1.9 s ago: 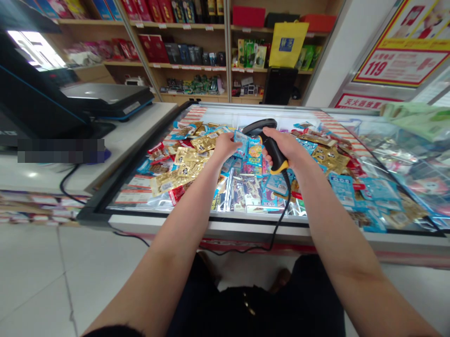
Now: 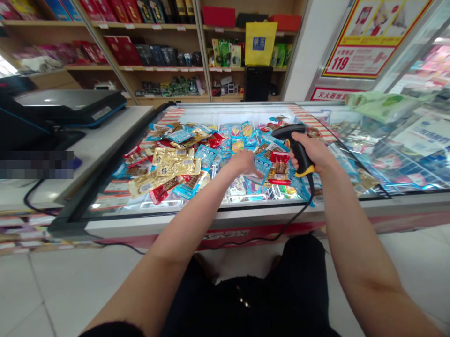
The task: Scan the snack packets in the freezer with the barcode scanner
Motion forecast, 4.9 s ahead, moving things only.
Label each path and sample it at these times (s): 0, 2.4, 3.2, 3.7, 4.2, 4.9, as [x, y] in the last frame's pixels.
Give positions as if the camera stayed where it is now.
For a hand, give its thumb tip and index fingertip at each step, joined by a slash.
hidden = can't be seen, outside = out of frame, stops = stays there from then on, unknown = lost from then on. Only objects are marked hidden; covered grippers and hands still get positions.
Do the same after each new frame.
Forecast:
black and yellow barcode scanner: [297, 147] [258, 146] [293, 142] [325, 178] [304, 155] [294, 135]
blue snack packet: [262, 166] [198, 123] [175, 133] stops
bunch of assorted snack packets: [278, 170] [278, 170] [278, 170] [285, 174] [281, 163] [264, 141]
left hand: [263, 179]/[255, 161] [199, 126]/[190, 113] [278, 178]/[274, 150] [294, 183]/[289, 158] [289, 172]/[282, 147] [264, 155]/[254, 133]
right hand: [291, 135]/[288, 143] [250, 139]/[254, 149] [285, 130]/[285, 140] [319, 172]/[319, 179] [299, 150]/[295, 152] [290, 128]/[286, 133]

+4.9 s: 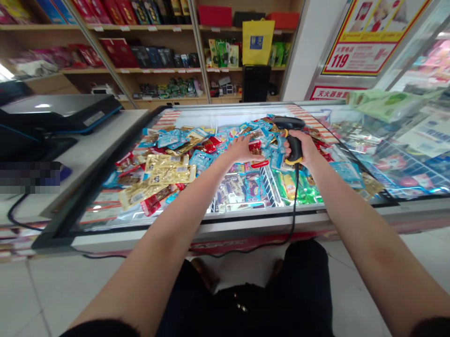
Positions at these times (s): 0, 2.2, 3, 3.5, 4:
black and yellow barcode scanner: [293, 139] [238, 145] [241, 145] [258, 139] [282, 136]
bunch of assorted snack packets: [262, 145] [267, 134] stops
red snack packet: hidden [208, 138] [210, 137] [195, 125] hidden
left hand: [263, 159]/[252, 136] [209, 136]/[204, 137] [211, 136]/[206, 137] [201, 133]/[191, 121] [210, 136]/[203, 124]
right hand: [289, 132]/[285, 136] [228, 132]/[232, 145] [232, 131]/[235, 145] [253, 125]/[251, 137] [279, 123]/[275, 134]

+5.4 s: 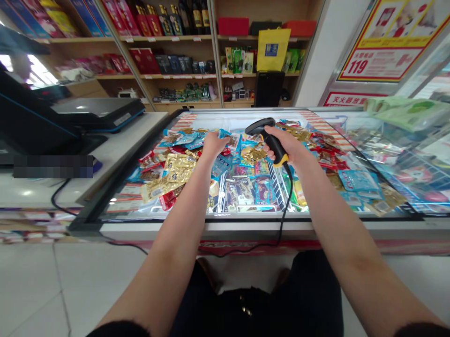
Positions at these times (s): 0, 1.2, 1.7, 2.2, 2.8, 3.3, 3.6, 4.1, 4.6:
black and yellow barcode scanner: [271, 139] [256, 142] [289, 139] [295, 141] [291, 142] [274, 144] [258, 146] stops
blue snack packet: hidden [224, 142] [196, 127] [186, 139] stops
brown snack packet: hidden hidden hidden hidden [254, 138] [234, 137] [228, 140] stops
right hand: [265, 127]/[264, 139] [250, 128]/[251, 140] [284, 127]/[280, 138] [292, 130]/[289, 140] [288, 131]/[284, 141] [269, 134]/[269, 145] [252, 135]/[254, 147] stops

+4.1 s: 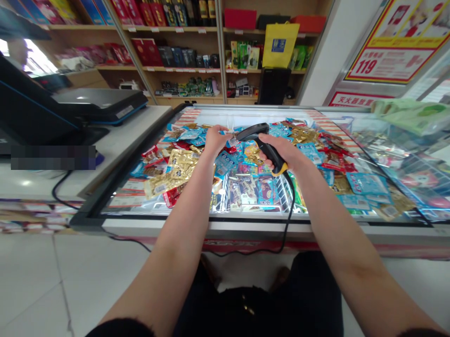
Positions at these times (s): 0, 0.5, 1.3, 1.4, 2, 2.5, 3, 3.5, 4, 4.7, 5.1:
black and yellow barcode scanner: [264, 145] [266, 146] [300, 142] [301, 142] [308, 138] [302, 140] [279, 147] [275, 149] [276, 150] [279, 147] [284, 144]
brown snack packet: [231, 139] [232, 139] [204, 130] hidden hidden hidden hidden hidden hidden hidden hidden
blue snack packet: hidden hidden [279, 143] [279, 143] [283, 140] [272, 142] [245, 137] [243, 136] [242, 136] [238, 131] [225, 133]
left hand: [230, 136]/[228, 131] [231, 137]/[228, 132] [209, 132]/[206, 129] [212, 130]/[209, 127] [284, 144]/[273, 143] [269, 141]/[264, 137] [241, 138]/[237, 136] [238, 138]/[234, 135] [238, 138]/[234, 135] [234, 134]/[230, 125] [204, 128]/[196, 117]
right hand: [258, 135]/[260, 148] [260, 135]/[261, 148] [296, 130]/[295, 141] [298, 130]/[296, 140] [305, 127]/[302, 136] [298, 127]/[296, 138] [274, 137]/[274, 148] [270, 138]/[269, 150] [271, 139]/[270, 149] [275, 137]/[274, 147] [279, 133]/[278, 144]

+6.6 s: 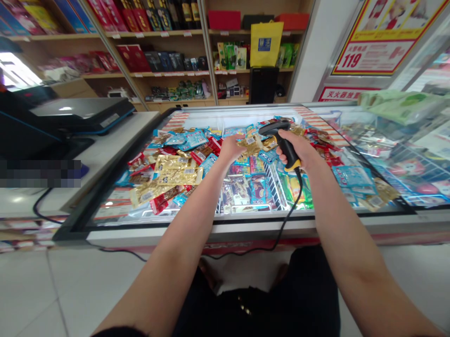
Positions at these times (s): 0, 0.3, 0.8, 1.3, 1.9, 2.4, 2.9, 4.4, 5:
black and yellow barcode scanner: [283, 141] [282, 143] [281, 143] [280, 143] [272, 141] [282, 141] [296, 142] [279, 147] [276, 150]
gold snack packet: [250, 147] [247, 146] [243, 141] [237, 139] [185, 148] stops
gold snack packet: hidden hidden hidden hidden [249, 148] [249, 148] [253, 148] [241, 136] [240, 137]
left hand: [243, 150]/[245, 139] [242, 148]/[243, 140] [239, 145]/[240, 136] [233, 141]/[234, 132] [182, 141]/[175, 139] [207, 135]/[203, 132] [259, 151]/[247, 147] [232, 132]/[230, 132] [232, 133]/[229, 134]
right hand: [279, 131]/[278, 142] [277, 132]/[277, 143] [276, 132]/[277, 144] [275, 130]/[275, 142] [269, 130]/[268, 142] [277, 130]/[276, 141] [292, 129]/[290, 140] [275, 137]/[275, 150] [272, 140]/[271, 152]

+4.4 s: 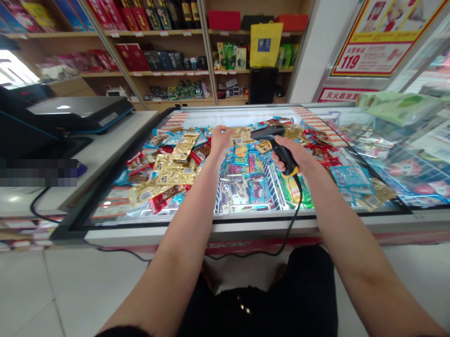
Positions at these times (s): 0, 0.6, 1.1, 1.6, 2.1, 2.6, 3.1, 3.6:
black and yellow barcode scanner: [278, 147] [275, 150] [276, 149] [272, 141] [280, 143] [296, 142] [294, 141] [271, 146]
gold snack packet: [240, 136] [239, 137] [219, 137] [199, 138] [179, 138] [176, 144] stops
blue snack packet: hidden hidden hidden [256, 136] [256, 136] [256, 136] [260, 133] [234, 138]
right hand: [274, 137]/[274, 150] [271, 140]/[270, 153] [271, 139]/[272, 151] [268, 130]/[268, 142] [276, 132]/[275, 143] [292, 131]/[289, 140] [290, 129]/[287, 140] [267, 136]/[269, 147]

